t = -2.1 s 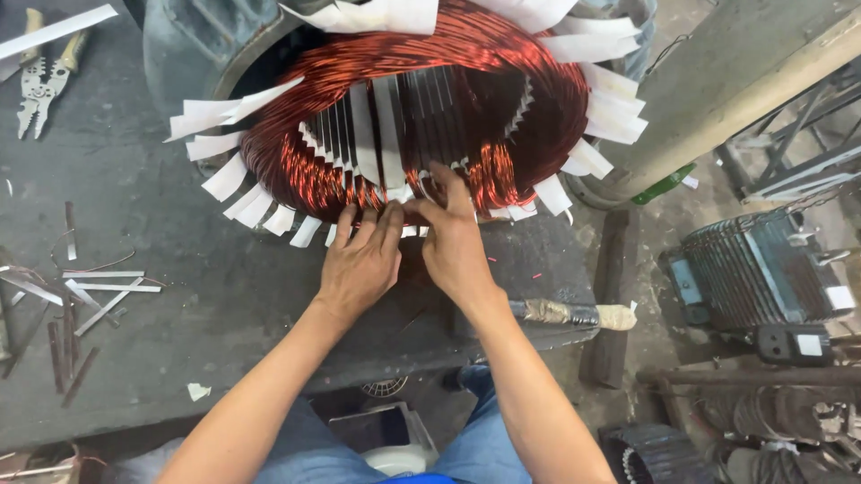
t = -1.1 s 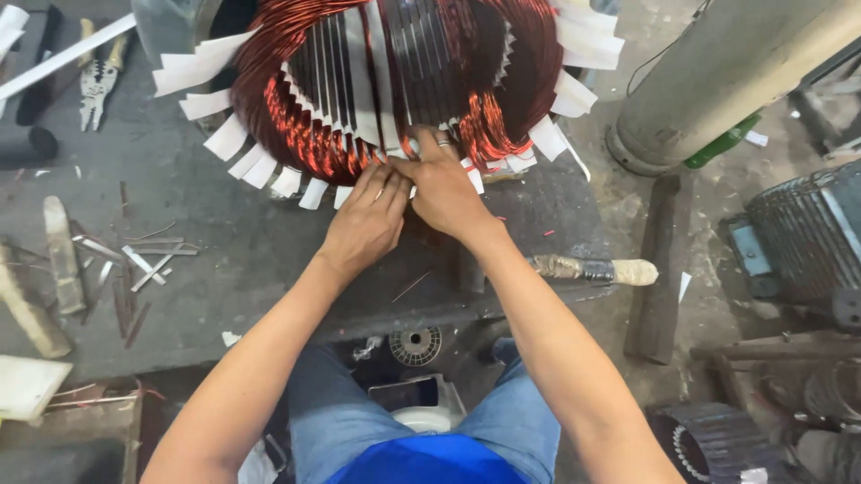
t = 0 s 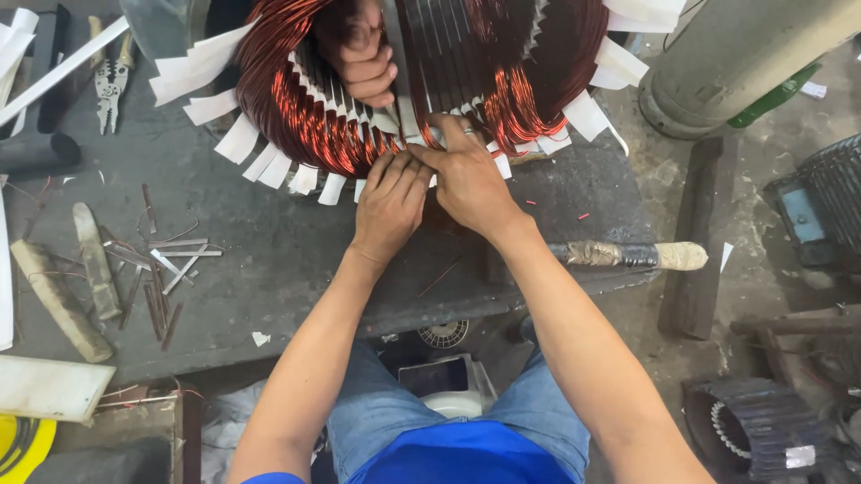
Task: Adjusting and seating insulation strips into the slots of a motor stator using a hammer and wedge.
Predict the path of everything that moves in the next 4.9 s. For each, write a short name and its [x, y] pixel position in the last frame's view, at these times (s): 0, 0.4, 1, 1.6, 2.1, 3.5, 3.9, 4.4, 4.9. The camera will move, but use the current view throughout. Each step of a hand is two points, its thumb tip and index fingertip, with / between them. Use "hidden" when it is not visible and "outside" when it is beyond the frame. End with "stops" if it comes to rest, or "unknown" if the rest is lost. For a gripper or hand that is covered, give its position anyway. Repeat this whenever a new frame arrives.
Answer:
left hand: [425, 180]/[428, 165] [423, 178]/[429, 163] [427, 176]/[424, 160] [430, 174]/[423, 158] [431, 175]/[425, 159] [419, 174]/[423, 170] [410, 173]/[420, 164] [399, 177]/[407, 152] [408, 177]/[417, 150]
right hand: [444, 160]/[410, 152] [444, 158]/[411, 152] [442, 158]/[409, 150] [448, 166]/[415, 151] [446, 170]/[420, 154] [417, 152]/[423, 149] [423, 153]/[428, 142] [421, 158]/[419, 149] [425, 146]/[430, 141]

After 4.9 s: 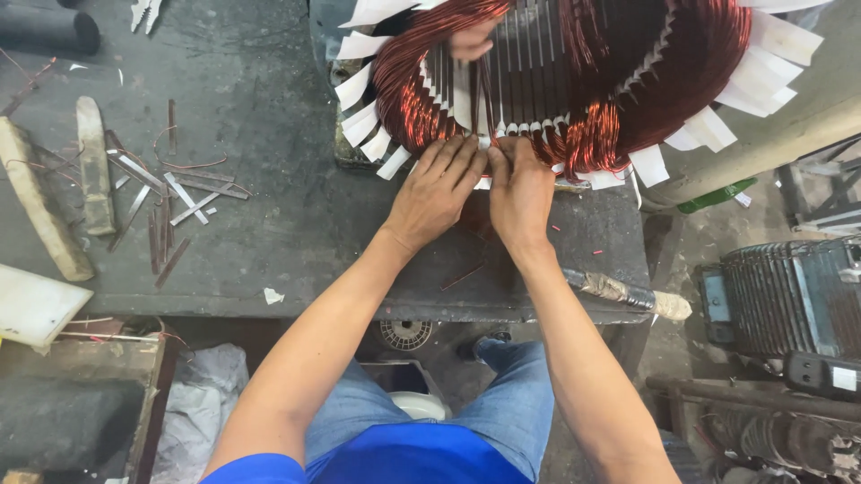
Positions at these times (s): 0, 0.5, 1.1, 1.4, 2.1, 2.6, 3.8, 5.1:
right hand: [493, 149]/[497, 146] [497, 146]/[500, 146] [496, 152]/[498, 150] [496, 154]/[499, 153] [495, 153]/[499, 151] [494, 153]/[496, 151] [488, 175]/[476, 165] [503, 182]/[485, 167]

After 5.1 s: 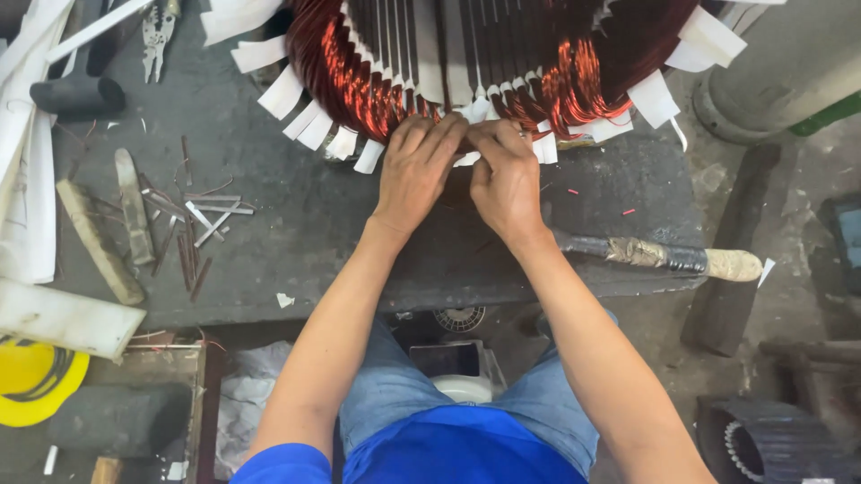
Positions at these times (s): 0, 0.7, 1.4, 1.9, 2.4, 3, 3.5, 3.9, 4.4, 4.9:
long white insulation strip: [456, 54] [456, 54] [456, 54] [456, 54] [456, 54] [456, 54] [456, 54] [456, 54] [456, 54] [449, 24]
left hand: [466, 151]/[465, 122] [465, 149]/[462, 125] [464, 148]/[462, 124] [465, 150]/[460, 122] [465, 150]/[460, 122] [461, 142]/[459, 120] [463, 142]/[460, 121] [468, 147]/[463, 119] [468, 148]/[463, 119] [450, 140]/[467, 123]
right hand: [487, 151]/[462, 139] [483, 152]/[458, 141] [483, 151]/[457, 140] [482, 152]/[458, 135] [484, 153]/[460, 136] [492, 164]/[463, 128] [492, 164]/[463, 130] [484, 153]/[462, 134] [489, 148]/[463, 133] [459, 76]/[485, 58]

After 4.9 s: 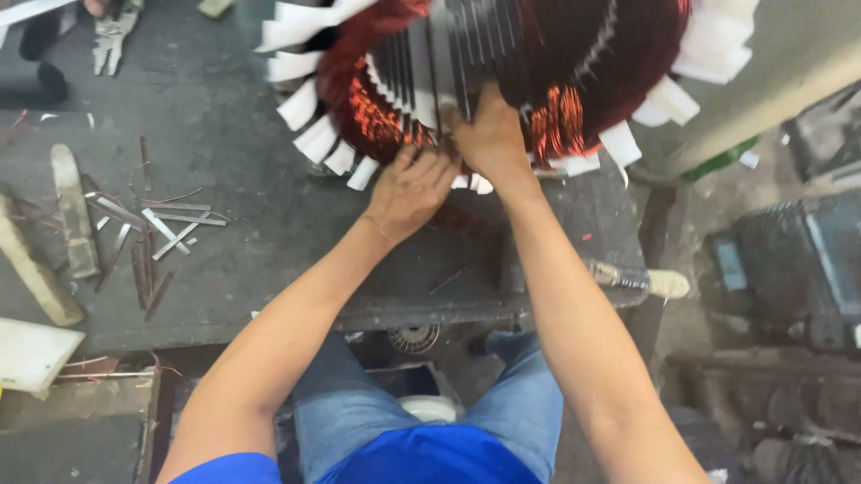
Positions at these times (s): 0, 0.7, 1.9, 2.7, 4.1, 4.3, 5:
long white insulation strip: [443, 60] [495, 42] [235, 319] [223, 180] stops
long white insulation strip: [422, 70] [422, 70] [290, 250] [293, 178] stops
left hand: [441, 165]/[457, 150] [446, 167]/[452, 156] [447, 163]/[451, 155] [467, 173]/[454, 162] [469, 171]/[456, 166] [469, 171]/[454, 171] [468, 170]/[454, 176]
right hand: [449, 107]/[471, 94] [489, 100]/[482, 94] [499, 359]/[500, 337] [474, 178]/[464, 159] [481, 175]/[469, 163] [482, 176]/[469, 163] [484, 176]/[470, 170]

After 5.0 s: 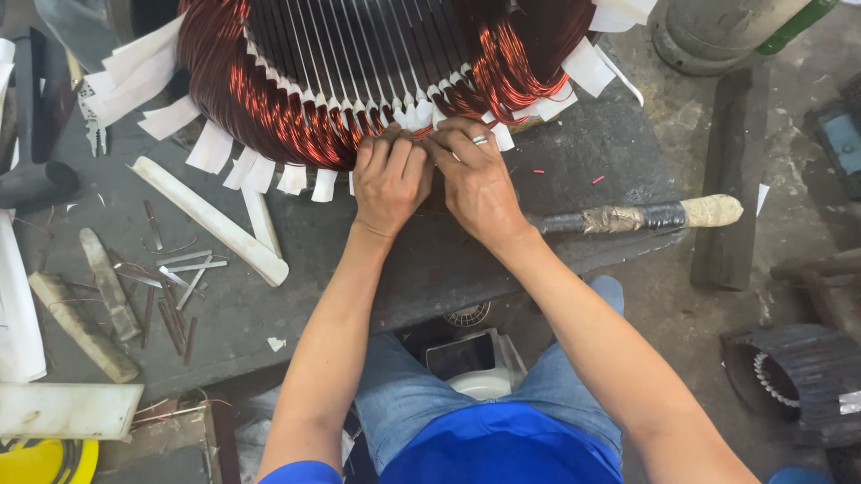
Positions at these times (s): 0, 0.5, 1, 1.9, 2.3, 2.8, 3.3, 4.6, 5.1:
black mallet with taped handle: [616, 218] [616, 218] [616, 218] [609, 217] [682, 192] [503, 191] [521, 143] [502, 188] [503, 188]
left hand: [426, 143]/[415, 153] [427, 143]/[417, 149] [449, 152]/[423, 129] [449, 213]/[440, 185] [462, 228]/[464, 212] [431, 220]/[434, 218] [434, 222]/[438, 220] [417, 214]/[422, 220] [418, 215]/[422, 221]
right hand: [437, 147]/[423, 144] [441, 148]/[423, 144] [479, 151]/[459, 133] [544, 228]/[547, 190] [657, 219]/[648, 222] [481, 214]/[487, 238] [490, 163]/[480, 185] [488, 208]/[517, 213] [479, 190]/[510, 202]

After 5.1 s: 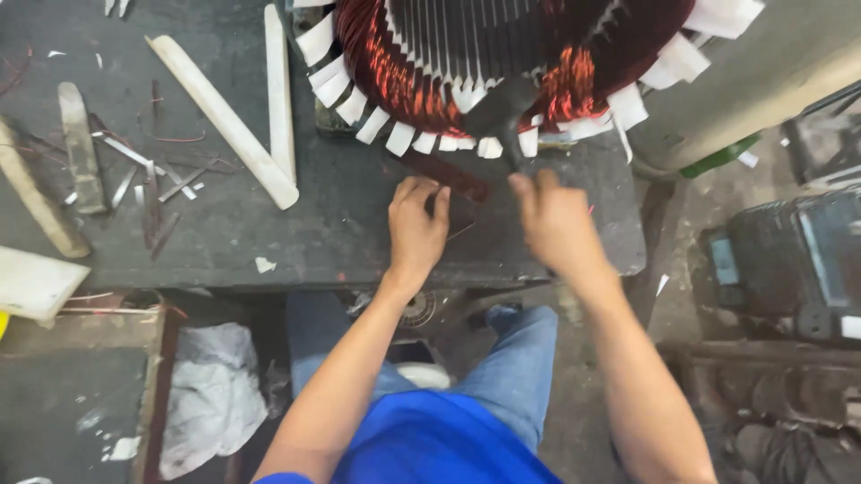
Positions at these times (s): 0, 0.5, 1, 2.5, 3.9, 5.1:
black mallet with taped handle: [526, 181] [527, 145] [476, 168] [588, 223] [607, 229] [607, 229]
flat grey-beige wedge tool: [82, 148] [82, 148] [82, 148] [58, 158] [531, 166] [539, 157]
left hand: [442, 185]/[441, 192] [440, 184]/[440, 190] [439, 181]/[440, 187] [68, 191]/[52, 200] [503, 150]/[504, 117] [499, 150]/[509, 113]
right hand: [515, 173]/[530, 195] [515, 147]/[509, 177] [466, 170]/[489, 172] [567, 217]/[580, 210] [534, 178]/[512, 183] [533, 163]/[543, 174]

